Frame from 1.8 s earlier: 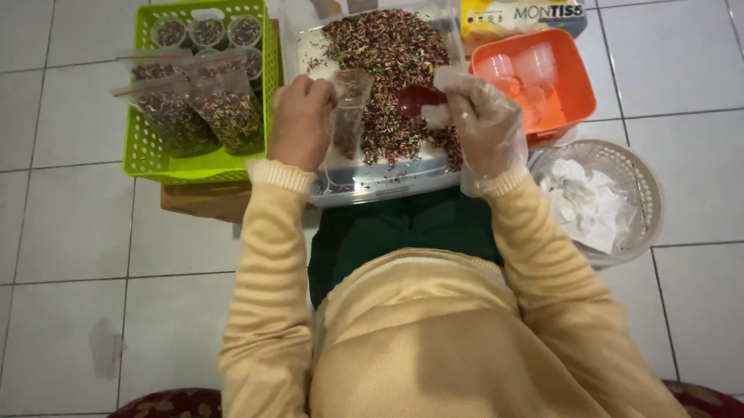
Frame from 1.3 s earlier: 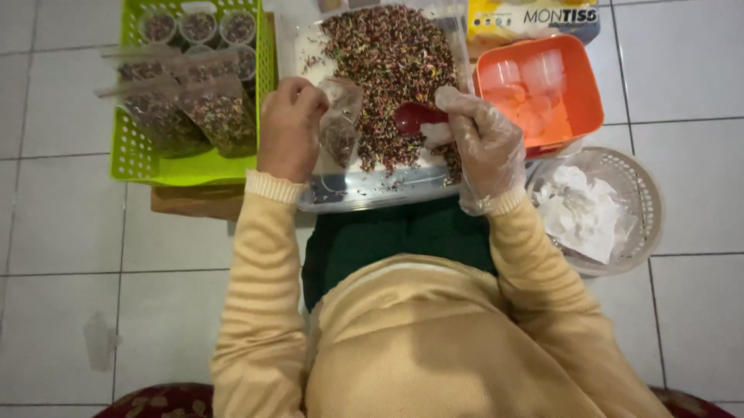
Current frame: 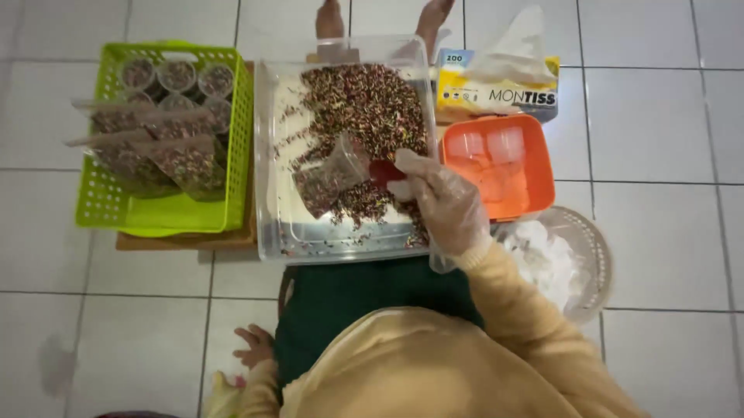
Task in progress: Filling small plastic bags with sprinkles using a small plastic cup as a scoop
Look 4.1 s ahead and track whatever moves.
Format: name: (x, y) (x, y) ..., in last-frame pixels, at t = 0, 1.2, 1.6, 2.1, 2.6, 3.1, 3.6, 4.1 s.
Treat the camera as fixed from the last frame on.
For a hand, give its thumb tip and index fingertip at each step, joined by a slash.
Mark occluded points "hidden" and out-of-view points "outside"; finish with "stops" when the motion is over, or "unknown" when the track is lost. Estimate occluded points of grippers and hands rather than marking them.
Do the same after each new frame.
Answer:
small clear zip bag with sprinkles: (330, 176) (331, 150) (338, 146) (329, 147) (328, 150) (315, 153) (318, 156) (321, 155)
dark red plastic spoon: (389, 173) (359, 133) (356, 137) (372, 153) (336, 153) (363, 165) (329, 162) (362, 170)
left hand: (262, 341)/(248, 325) (348, 182)/(321, 106) (348, 174)/(332, 115) (344, 168)/(324, 115) (346, 168)/(326, 116) (337, 170)/(312, 119) stops
right hand: (412, 175)/(408, 159) (377, 142)/(370, 134) (391, 138)/(381, 134) (386, 152)/(378, 148) (371, 154)/(362, 152) (377, 160)/(369, 155) (373, 172)/(365, 170) (371, 165)/(364, 162)

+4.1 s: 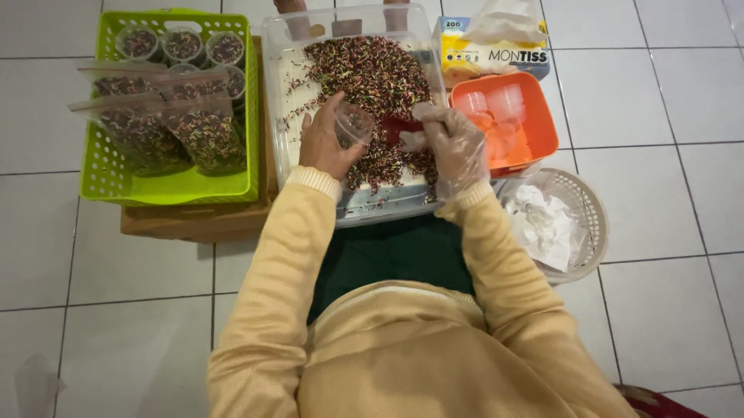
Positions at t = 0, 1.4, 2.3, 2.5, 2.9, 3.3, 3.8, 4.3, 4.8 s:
dark red plastic spoon: (402, 128) (411, 136) (447, 182) (444, 184) (442, 156) (432, 184) (439, 169) (441, 178) (421, 130)
right hand: (411, 123)/(404, 119) (452, 127)/(441, 137) (456, 142)/(456, 161) (451, 147)/(452, 151) (449, 124)/(457, 132) (435, 144)/(442, 145) (434, 121)/(440, 120) (436, 138)/(440, 142) (442, 121)/(435, 124)

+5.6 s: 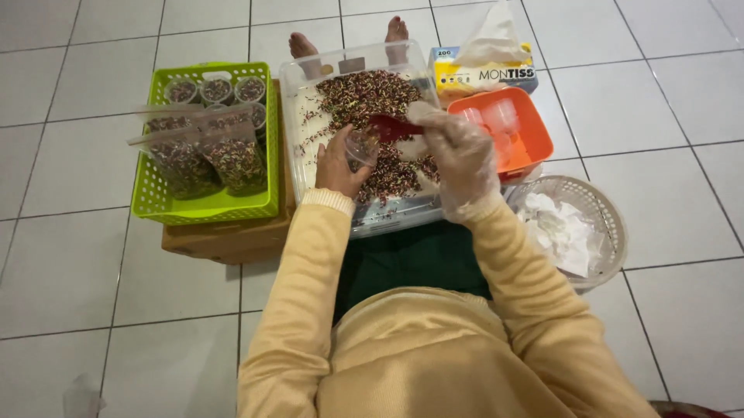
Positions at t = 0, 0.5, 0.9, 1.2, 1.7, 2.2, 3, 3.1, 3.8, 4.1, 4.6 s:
dark red plastic spoon: (395, 127) (413, 148) (414, 150) (420, 136) (407, 128) (411, 142) (416, 138) (415, 142) (394, 127) (410, 127) (415, 148)
right hand: (434, 127)/(423, 123) (431, 137)/(425, 132) (424, 137)/(418, 132) (446, 126)/(442, 123) (431, 126)/(425, 129) (424, 134)/(422, 132) (432, 136)/(430, 132) (433, 139)/(432, 136) (427, 126)/(419, 129) (436, 126)/(432, 125) (435, 138)/(432, 137)

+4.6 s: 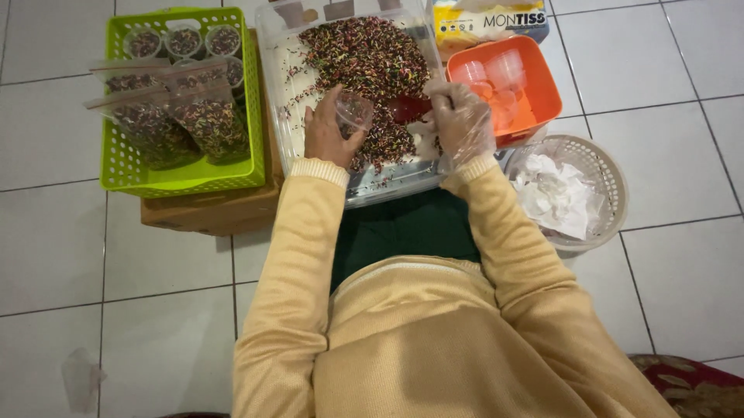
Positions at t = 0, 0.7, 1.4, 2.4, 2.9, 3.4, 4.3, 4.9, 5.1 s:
dark red plastic spoon: (410, 108) (400, 85) (408, 103) (405, 103) (403, 86) (414, 100) (383, 89) (397, 99) (398, 99)
right hand: (432, 95)/(429, 94) (434, 80)/(425, 82) (440, 88)/(432, 88) (433, 88)/(421, 93) (439, 73)/(432, 84) (437, 88)/(431, 95) (428, 77)/(416, 84) (423, 81)/(413, 83) (423, 76)/(419, 89)

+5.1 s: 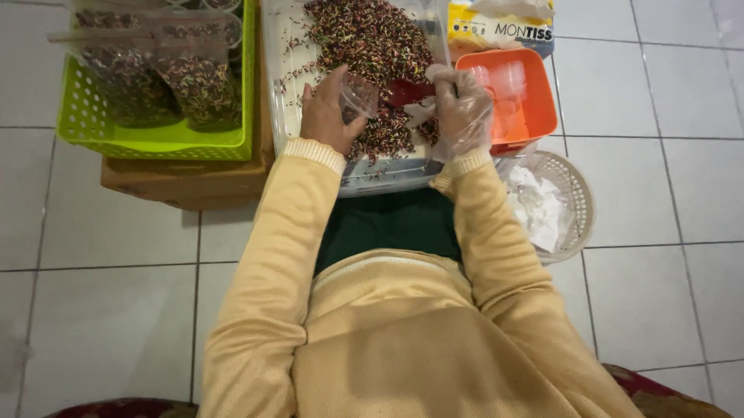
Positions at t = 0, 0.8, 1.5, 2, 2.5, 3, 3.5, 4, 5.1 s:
dark red plastic spoon: (410, 92) (433, 86) (426, 95) (426, 88) (419, 102) (427, 80) (424, 98) (419, 87) (417, 93)
right hand: (441, 71)/(433, 85) (465, 71)/(452, 79) (463, 82)/(452, 91) (460, 75)/(446, 80) (445, 87)/(433, 90) (465, 75)/(451, 83) (445, 80)/(434, 88) (460, 73)/(451, 88) (452, 75)/(437, 78)

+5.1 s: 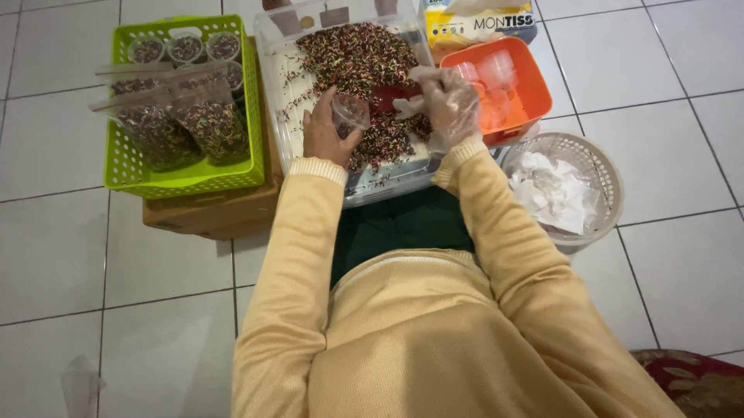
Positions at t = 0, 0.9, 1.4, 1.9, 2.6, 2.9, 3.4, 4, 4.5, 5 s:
dark red plastic spoon: (396, 95) (391, 89) (367, 62) (382, 87) (365, 65) (376, 80) (373, 57) (385, 79) (379, 77) (368, 60)
right hand: (425, 72)/(413, 78) (410, 73)/(401, 77) (409, 49)/(398, 54) (398, 78)/(390, 77) (403, 58)/(396, 62) (398, 69)/(391, 68) (402, 51)/(395, 53) (410, 66)/(404, 69) (405, 67)/(395, 64) (409, 53)/(402, 59)

